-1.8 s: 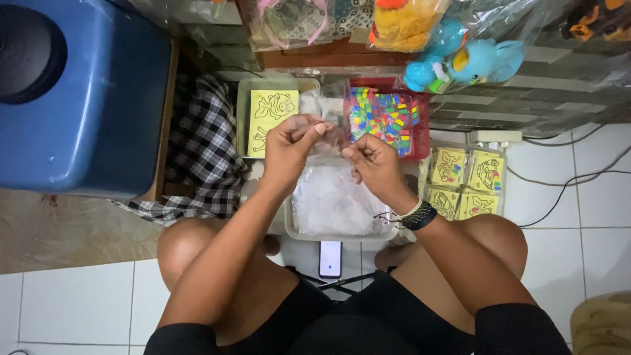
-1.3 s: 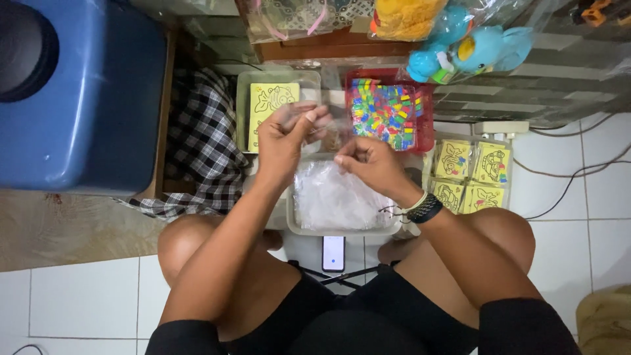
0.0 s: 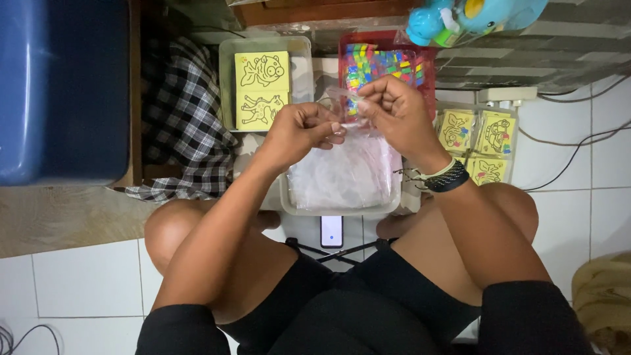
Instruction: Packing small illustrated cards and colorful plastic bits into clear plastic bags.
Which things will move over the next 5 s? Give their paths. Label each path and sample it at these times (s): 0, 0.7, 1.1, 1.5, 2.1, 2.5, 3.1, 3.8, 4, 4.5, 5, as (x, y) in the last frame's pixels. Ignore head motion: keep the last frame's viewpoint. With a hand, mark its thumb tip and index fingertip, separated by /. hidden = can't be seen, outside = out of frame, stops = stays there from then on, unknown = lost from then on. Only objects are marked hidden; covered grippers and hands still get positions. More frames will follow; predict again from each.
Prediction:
clear plastic bag: (342, 108) (334, 111) (338, 108) (336, 116) (252, 41) (244, 43) (243, 30) (228, 23) (225, 23) (315, 86) (337, 105)
yellow deer card: (260, 110) (260, 110) (260, 110) (260, 110) (260, 110) (260, 110) (260, 110) (260, 110) (283, 119) (399, 57) (354, 77)
left hand: (337, 128)/(339, 122) (336, 127)/(330, 121) (335, 126)/(330, 121) (336, 131)/(339, 121) (247, 55)/(243, 49) (237, 63)/(232, 54) (237, 57)/(234, 47) (225, 55)/(222, 47) (223, 57)/(220, 50) (297, 103)/(300, 96) (323, 123)/(318, 126)
right hand: (359, 104)/(359, 91) (342, 129)/(345, 118) (344, 124)/(347, 111) (350, 118)/(351, 111) (326, 104)/(321, 96) (278, 128)/(283, 90) (272, 97)/(277, 79) (280, 102)/(277, 92) (296, 103)/(307, 107) (424, 55)/(442, 51) (378, 70)/(388, 63)

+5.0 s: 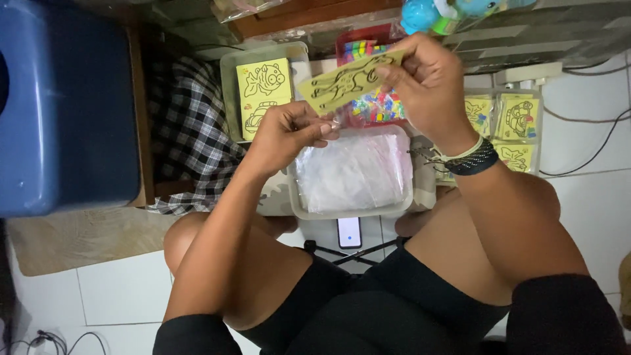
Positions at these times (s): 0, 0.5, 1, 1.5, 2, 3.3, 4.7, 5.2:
clear plastic bag: (340, 110) (326, 100) (340, 104) (329, 124) (341, 98) (258, 52) (284, 46) (321, 78)
yellow deer card: (353, 82) (349, 95) (337, 112) (323, 139) (336, 114) (257, 54) (279, 70) (314, 95)
left hand: (327, 129)/(322, 133) (325, 127)/(329, 122) (325, 127)/(326, 126) (325, 118)/(327, 108) (326, 123)/(331, 116) (253, 57)/(249, 45) (271, 81)/(270, 73) (303, 103)/(299, 96)
right hand: (378, 72)/(387, 64) (377, 73)/(373, 69) (358, 95)/(357, 80) (336, 128)/(334, 110) (364, 86)/(364, 83) (421, 53)/(421, 55) (396, 58)/(394, 56) (392, 72)/(399, 66)

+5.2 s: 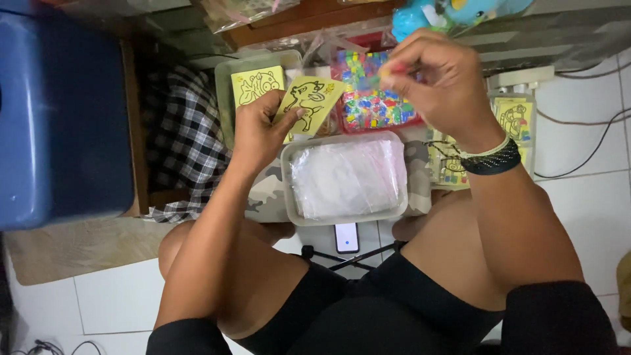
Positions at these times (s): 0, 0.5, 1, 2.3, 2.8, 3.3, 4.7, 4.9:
clear plastic bag: (315, 89) (322, 94) (326, 103) (257, 52) (203, 69) (191, 66) stops
yellow deer card: (309, 106) (313, 110) (319, 115) (256, 55) (204, 71) (192, 69) stops
packet of colorful bits: (380, 77) (355, 72) (343, 90) (281, 61) (223, 85) (212, 86) (215, 91) (217, 89)
left hand: (298, 113)/(294, 107) (303, 119)/(299, 112) (311, 124)/(309, 116) (256, 70)/(248, 55) (199, 81)/(189, 66) (188, 83)/(181, 71) (188, 88)/(183, 75) (192, 88)/(182, 74)
right hand: (384, 82)/(390, 76) (364, 73)/(372, 65) (346, 93)/(345, 85) (373, 79)/(371, 70) (282, 112)/(273, 102) (273, 92)/(272, 64) (273, 84)/(272, 80) (271, 88)/(279, 79)

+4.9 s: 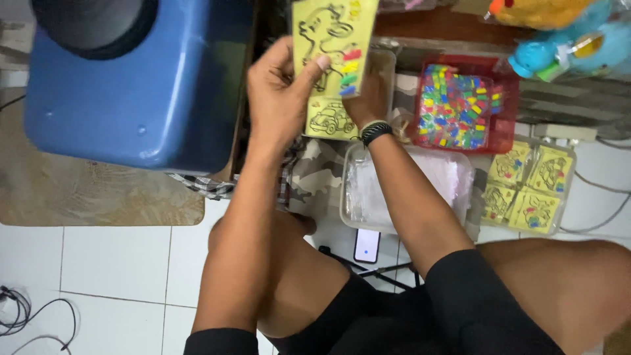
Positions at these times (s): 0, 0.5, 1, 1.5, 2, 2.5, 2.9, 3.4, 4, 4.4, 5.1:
clear plastic bag: (332, 39) (351, 55) (363, 44) (361, 35) (396, 67) (425, 103) (442, 109) (433, 108) (440, 107) (427, 113) (437, 98)
yellow deer card: (331, 47) (350, 57) (359, 61) (354, 59) (385, 87) (414, 116) (422, 122) (424, 124) (434, 121) (420, 129) (431, 117)
packet of colorful bits: (350, 72) (373, 79) (371, 86) (370, 85) (386, 108) (409, 132) (423, 143) (425, 146) (442, 135) (427, 143) (443, 135)
thin wooden stick: hidden hidden hidden hidden (492, 80) (500, 94) hidden hidden hidden hidden hidden
left hand: (323, 65)/(320, 48) (345, 64)/(345, 53) (348, 74)/(347, 56) (351, 72)/(345, 58) (369, 98)/(366, 88) (396, 121)/(394, 116) (410, 131)/(413, 121) (413, 123)/(410, 127) (419, 129)/(423, 116) (415, 107)/(415, 108) (410, 95)/(395, 25)
right hand: (347, 80)/(355, 73) (469, 100)/(467, 89) (398, 99)/(401, 100) (396, 116)/(394, 114) (509, 84)/(520, 78) (514, 94)/(510, 93) (465, 104)/(463, 96) (489, 98)/(482, 75) (472, 101)/(482, 98) (454, 110)/(480, 74) (480, 88)/(472, 102)

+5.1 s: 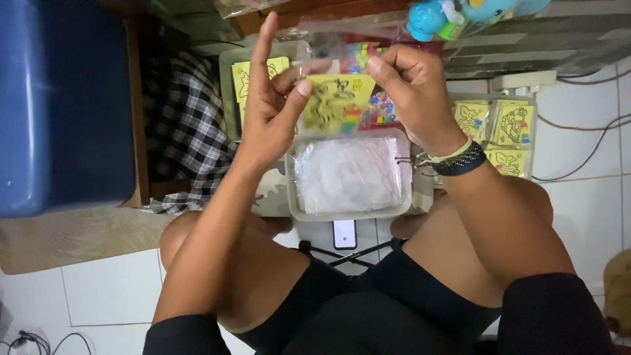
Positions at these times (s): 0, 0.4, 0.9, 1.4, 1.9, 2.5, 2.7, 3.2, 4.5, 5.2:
clear plastic bag: (335, 84) (334, 90) (331, 86) (333, 92) (334, 92) (333, 97) (331, 93) (330, 93) (330, 99) (335, 88)
yellow deer card: (334, 104) (331, 106) (330, 107) (332, 105) (333, 111) (331, 116) (330, 113) (329, 114) (328, 119) (333, 108)
left hand: (311, 86)/(270, 23) (315, 95)/(321, 73) (316, 95)/(319, 74) (318, 104)/(323, 74) (324, 102)/(327, 81) (323, 109)/(325, 81) (318, 108)/(325, 90) (317, 108)/(322, 89) (323, 103)/(326, 91) (320, 97)/(324, 80)
right hand: (373, 67)/(371, 81) (370, 66)/(363, 73) (361, 88)/(356, 64) (363, 84)/(360, 69) (360, 89)/(359, 79) (358, 85)/(355, 77) (359, 85)/(358, 76) (358, 86)/(355, 77) (351, 95)/(351, 79) (350, 94)/(354, 69)

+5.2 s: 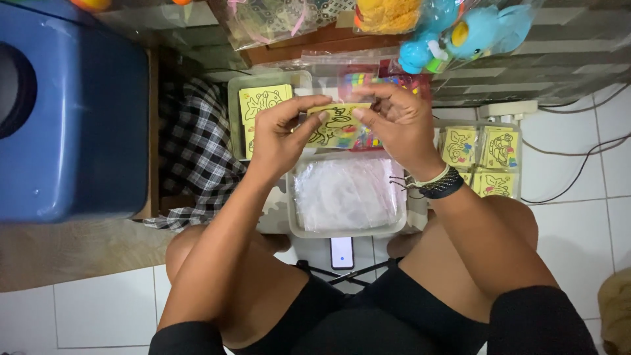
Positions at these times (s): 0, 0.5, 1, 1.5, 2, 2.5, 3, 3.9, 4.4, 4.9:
clear plastic bag: (337, 108) (332, 121) (338, 129) (341, 124) (393, 121) (574, 130) (584, 167) (499, 137) stops
yellow deer card: (335, 126) (332, 123) (338, 129) (341, 124) (393, 121) (574, 130) (584, 167) (499, 137) stops
packet of colorful bits: (347, 136) (344, 131) (353, 140) (359, 137) (413, 139) (596, 143) (586, 184) (510, 151) stops
left hand: (324, 117)/(327, 102) (315, 110)/(317, 103) (318, 119)/(315, 120) (316, 114)/(312, 110) (311, 131)/(314, 129) (313, 186)/(324, 161) (312, 188)/(324, 164) (318, 191)/(327, 163) (325, 188)/(331, 161) (329, 188)/(334, 162)
right hand: (351, 114)/(355, 92) (353, 110)/(353, 101) (359, 102)/(360, 100) (361, 110)/(369, 105) (422, 114)/(427, 109) (622, 140)/(627, 144) (613, 173)/(619, 169) (478, 158)/(490, 144) (468, 190)/(475, 184) (486, 250)/(477, 246)

